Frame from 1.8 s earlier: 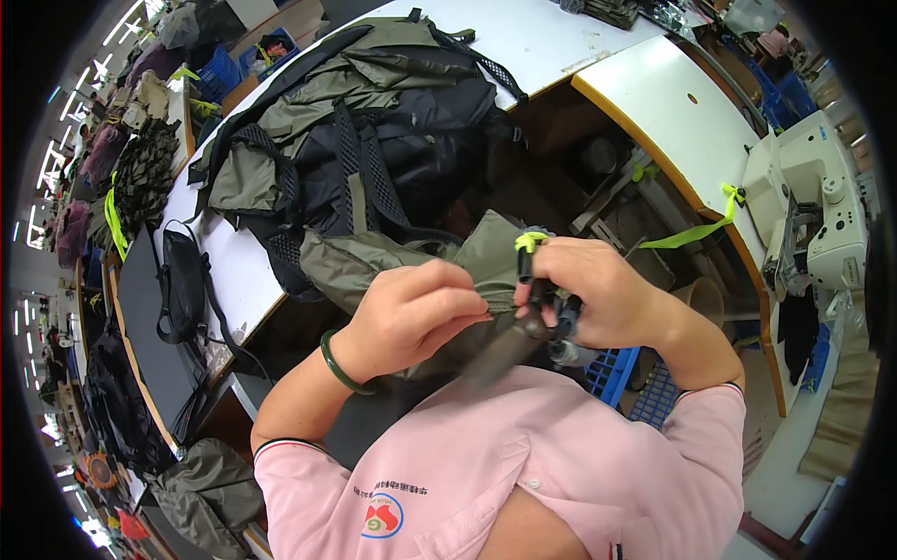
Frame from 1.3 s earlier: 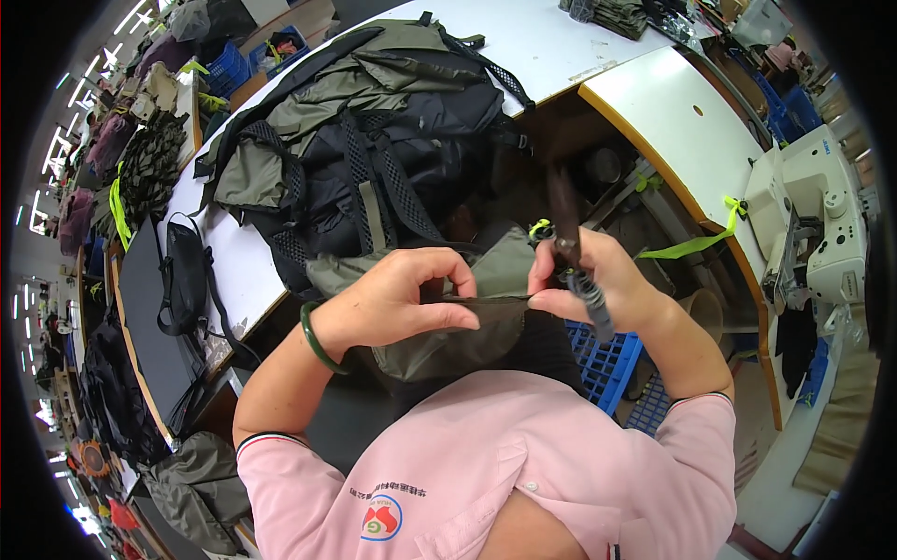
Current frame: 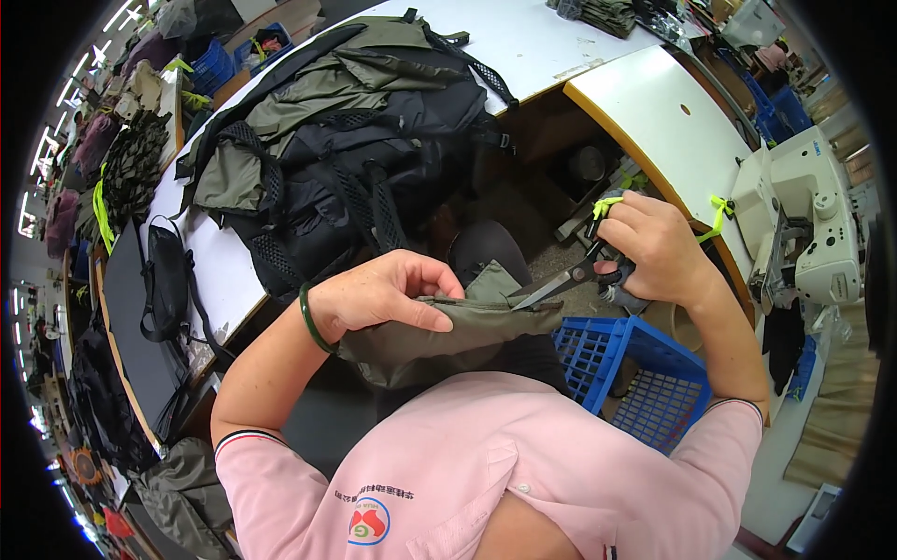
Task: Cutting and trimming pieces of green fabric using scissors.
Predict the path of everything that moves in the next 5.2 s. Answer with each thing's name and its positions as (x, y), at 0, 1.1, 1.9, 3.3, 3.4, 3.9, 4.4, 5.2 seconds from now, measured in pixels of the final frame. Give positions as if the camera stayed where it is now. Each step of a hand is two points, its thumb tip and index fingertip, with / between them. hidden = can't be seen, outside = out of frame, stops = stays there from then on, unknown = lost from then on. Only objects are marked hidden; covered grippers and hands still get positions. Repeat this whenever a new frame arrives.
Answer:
large scissors with wrapped handles: (577, 273) (575, 273) (573, 267) (538, 283) (535, 298) (537, 335) (551, 309) (518, 346)
green and black fabric backpack panel: (462, 325) (462, 321) (464, 319) (474, 315) (474, 306) (465, 299) (477, 299) (482, 300)
left hand: (451, 331)/(460, 311) (452, 328)/(461, 307) (450, 332)/(459, 313) (483, 334)/(467, 314) (465, 319)/(453, 303) (451, 325)/(441, 326) (465, 331)/(451, 337) (476, 331)/(459, 323)
right hand: (608, 265)/(618, 242) (604, 264)/(610, 246) (600, 253)/(617, 235) (546, 317)/(563, 286) (540, 337)/(545, 310) (537, 375)/(549, 336) (599, 294)/(598, 274) (551, 348)/(541, 332)

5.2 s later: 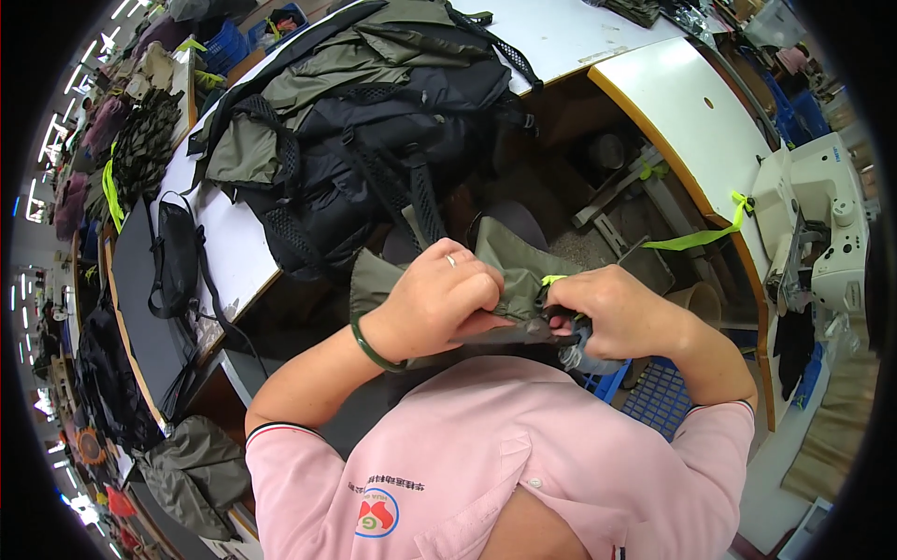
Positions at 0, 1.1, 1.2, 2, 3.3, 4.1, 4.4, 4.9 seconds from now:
large scissors with wrapped handles: (540, 329) (580, 310) (580, 311) (557, 312) (565, 280) (557, 290) (557, 293) (564, 287)
green and black fabric backpack panel: (505, 280) (480, 294) (481, 297) (489, 299) (483, 318) (485, 320) (485, 324) (489, 318)
left hand: (497, 312)/(480, 303) (444, 324)/(441, 318) (449, 329)/(445, 317) (447, 332)/(463, 334) (463, 321)/(471, 306) (475, 320)/(485, 301) stops
right hand: (573, 333)/(563, 316) (600, 314)/(598, 298) (600, 314)/(598, 298) (585, 314)/(595, 279) (576, 312)/(603, 267) (596, 289)/(601, 265) (585, 318)/(597, 272) (583, 312)/(607, 275)

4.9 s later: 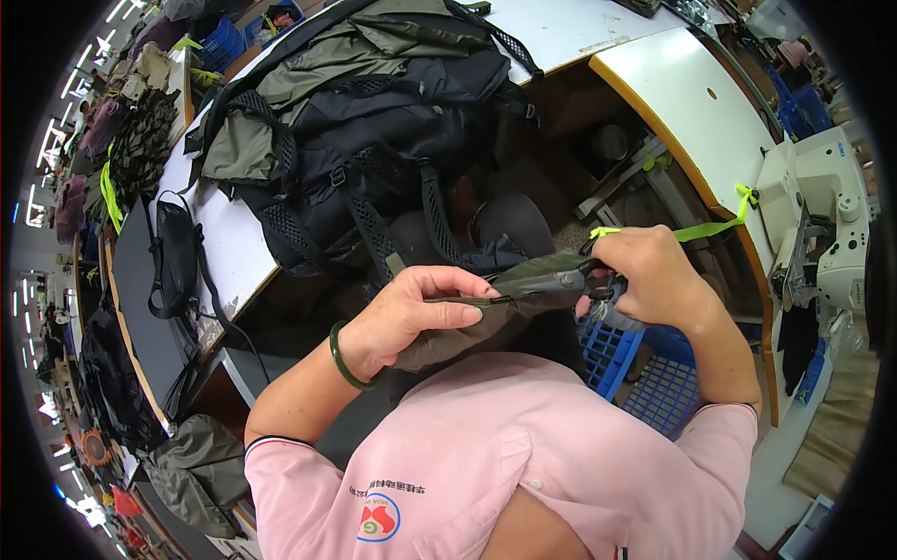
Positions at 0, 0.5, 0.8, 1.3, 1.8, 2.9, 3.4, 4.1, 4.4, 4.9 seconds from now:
large scissors with wrapped handles: (568, 281) (563, 271) (565, 267) (571, 274) (567, 279) (570, 265) (532, 253) (568, 260) (564, 289) (558, 301)
green and black fabric backpack panel: (491, 314) (491, 314) (492, 310) (492, 311) (489, 312) (491, 311) (484, 305) (490, 284) (498, 288) (502, 294)
left hand: (478, 317)/(491, 294) (480, 305)/(495, 285) (480, 305)/(494, 284) (474, 305)/(490, 285) (474, 310)/(489, 291) (481, 308)/(494, 289) (500, 313)/(498, 271) (452, 303)/(435, 318) (457, 317)/(441, 331) (467, 321)/(450, 333)
right hand: (588, 308)/(612, 270) (598, 266)/(610, 241) (604, 251)/(614, 236) (595, 309)/(610, 260) (592, 307)/(605, 260) (606, 252)/(618, 238) (513, 300)/(520, 270) (549, 301)/(561, 275) (576, 303)/(594, 264) (594, 287)/(599, 263)

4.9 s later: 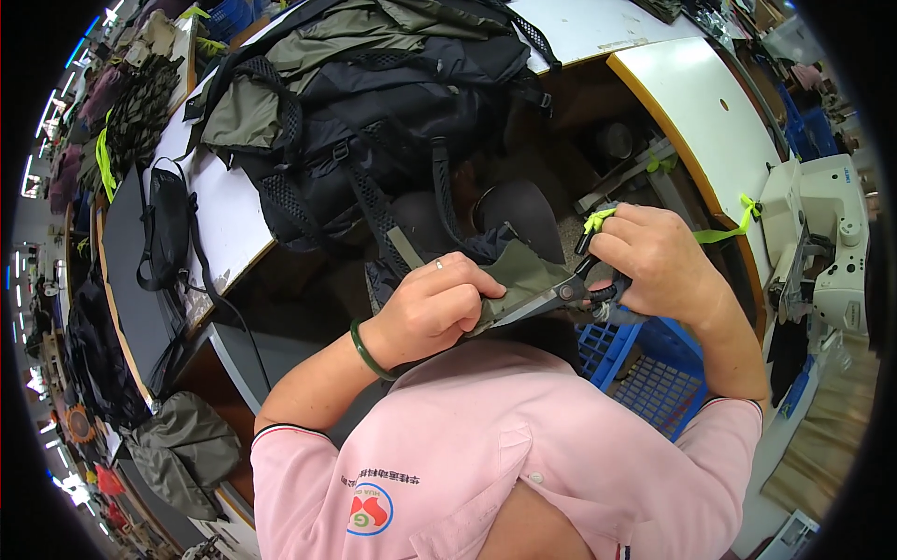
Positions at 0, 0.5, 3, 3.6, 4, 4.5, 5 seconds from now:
large scissors with wrapped handles: (568, 291) (576, 285) (777, 439) (560, 263) (578, 259) (648, 219) (545, 265)
green and black fabric backpack panel: (513, 280) (515, 281) (681, 439) hidden hidden hidden hidden
green and black fabric backpack panel: (403, 56) (403, 56) (403, 56) (440, 7) outside (512, 467) (457, 271)
left hand: (474, 306)/(458, 317) (472, 307)/(459, 317) (232, 82)/(220, 82) outside unknown
right hand: (604, 280)/(613, 256) (609, 279)/(617, 254) (784, 420)/(780, 407) (538, 286)/(547, 276) (547, 284)/(557, 272) (630, 261)/(582, 251) (518, 298)/(536, 277)

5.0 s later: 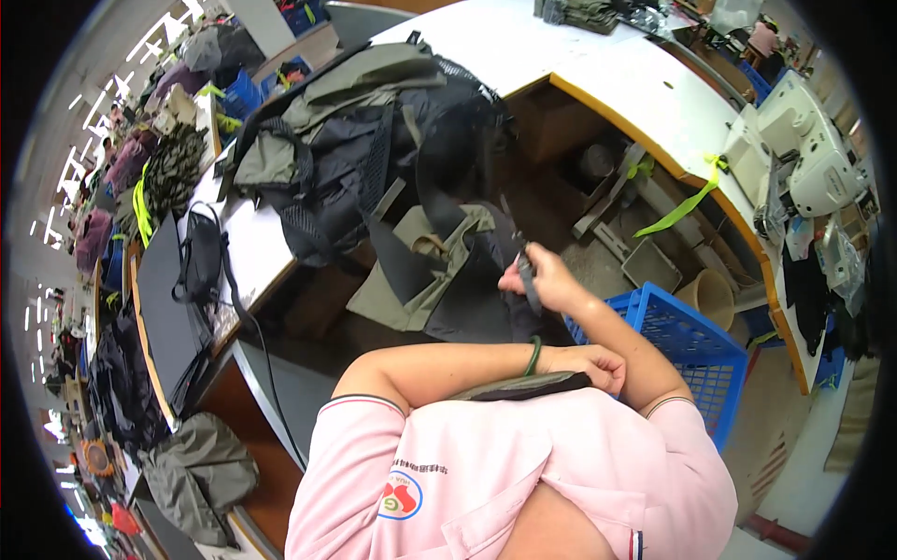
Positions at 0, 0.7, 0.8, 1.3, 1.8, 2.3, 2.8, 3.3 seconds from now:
large scissors with wrapped handles: (520, 255) (531, 153) (612, 108) (673, 60) (620, 40) (471, 158) (510, 110) (597, 2)
green and black fabric backpack panel: (448, 280) (461, 236) (479, 195) (522, 170) (367, 112) (283, 137) (342, 180) (492, 165)
left hand: (614, 393)/(613, 393) (557, 340)/(562, 336) (506, 297)/(525, 289) (416, 184)/(462, 197) (220, 142)/(228, 120) (367, 124)/(348, 116) (243, 155)/(237, 157) (427, 215)/(406, 162)
right hand: (501, 287)/(517, 270) (499, 185)/(511, 166) (554, 137)/(571, 119) (604, 99)/(622, 79) (573, 63)/(584, 58) (436, 203)/(456, 140) (494, 120)/(514, 105) (533, 42)/(550, 27)

